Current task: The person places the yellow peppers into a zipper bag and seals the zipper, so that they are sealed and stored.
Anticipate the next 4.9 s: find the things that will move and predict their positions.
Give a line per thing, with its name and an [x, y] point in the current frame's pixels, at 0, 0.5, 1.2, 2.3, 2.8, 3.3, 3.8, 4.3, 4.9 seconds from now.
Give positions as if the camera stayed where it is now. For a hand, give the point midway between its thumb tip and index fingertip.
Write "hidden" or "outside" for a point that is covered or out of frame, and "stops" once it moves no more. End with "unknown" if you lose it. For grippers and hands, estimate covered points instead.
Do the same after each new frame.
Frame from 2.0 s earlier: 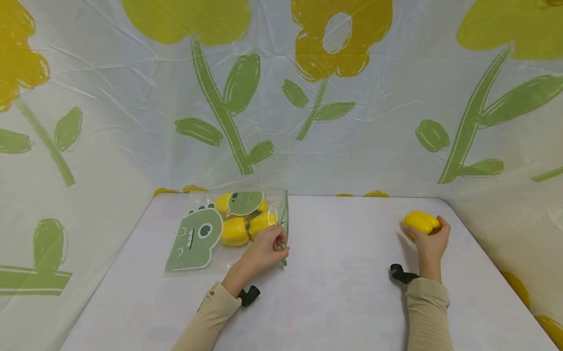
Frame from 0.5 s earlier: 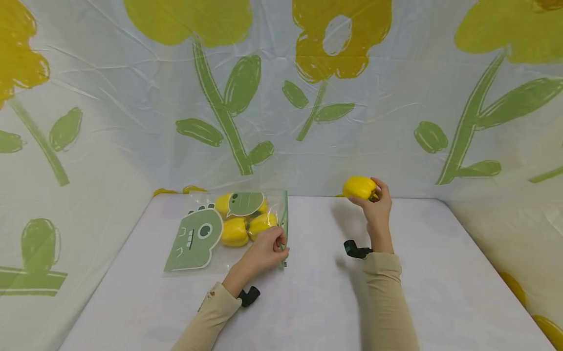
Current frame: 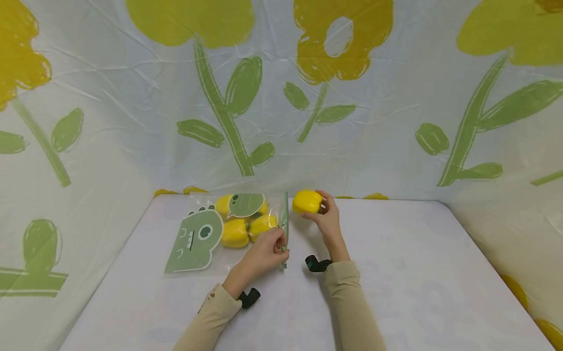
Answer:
yellow bell pepper: [307, 202] [294, 212] [282, 214] [274, 213] [267, 216] [266, 217] [266, 217] [268, 220] [269, 225]
left hand: [288, 251] [287, 251] [286, 251] [285, 252] [284, 252] [287, 247] [280, 248] [275, 259] [271, 273]
right hand: [312, 202] [296, 212] [295, 215] [293, 221] [289, 226] [293, 220] [283, 266] [281, 268] [280, 272]

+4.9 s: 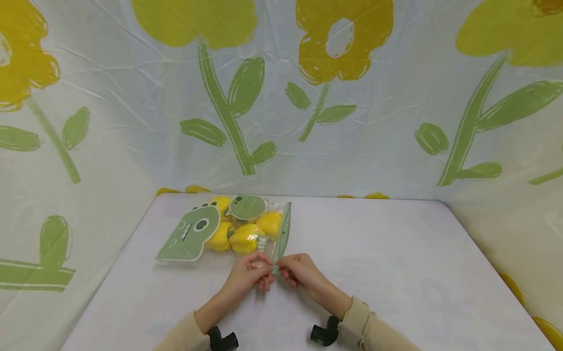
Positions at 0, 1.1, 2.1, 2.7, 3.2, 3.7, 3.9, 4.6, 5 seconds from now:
yellow bell pepper: [270, 223] [269, 220] [270, 219] [272, 222] [272, 222] [272, 222] [271, 223] [306, 219] [319, 219]
clear zipper bag with green dinosaur print: [229, 232] [231, 235] [233, 235] [234, 239] [234, 238] [234, 239] [234, 239] [274, 238] [288, 233]
left hand: [272, 270] [282, 270] [286, 269] [279, 277] [204, 223] [183, 231] [185, 236] [225, 239] [238, 231]
right hand: [281, 270] [289, 218] [291, 218] [293, 240] [292, 240] [292, 239] [292, 238] [330, 235] [343, 234]

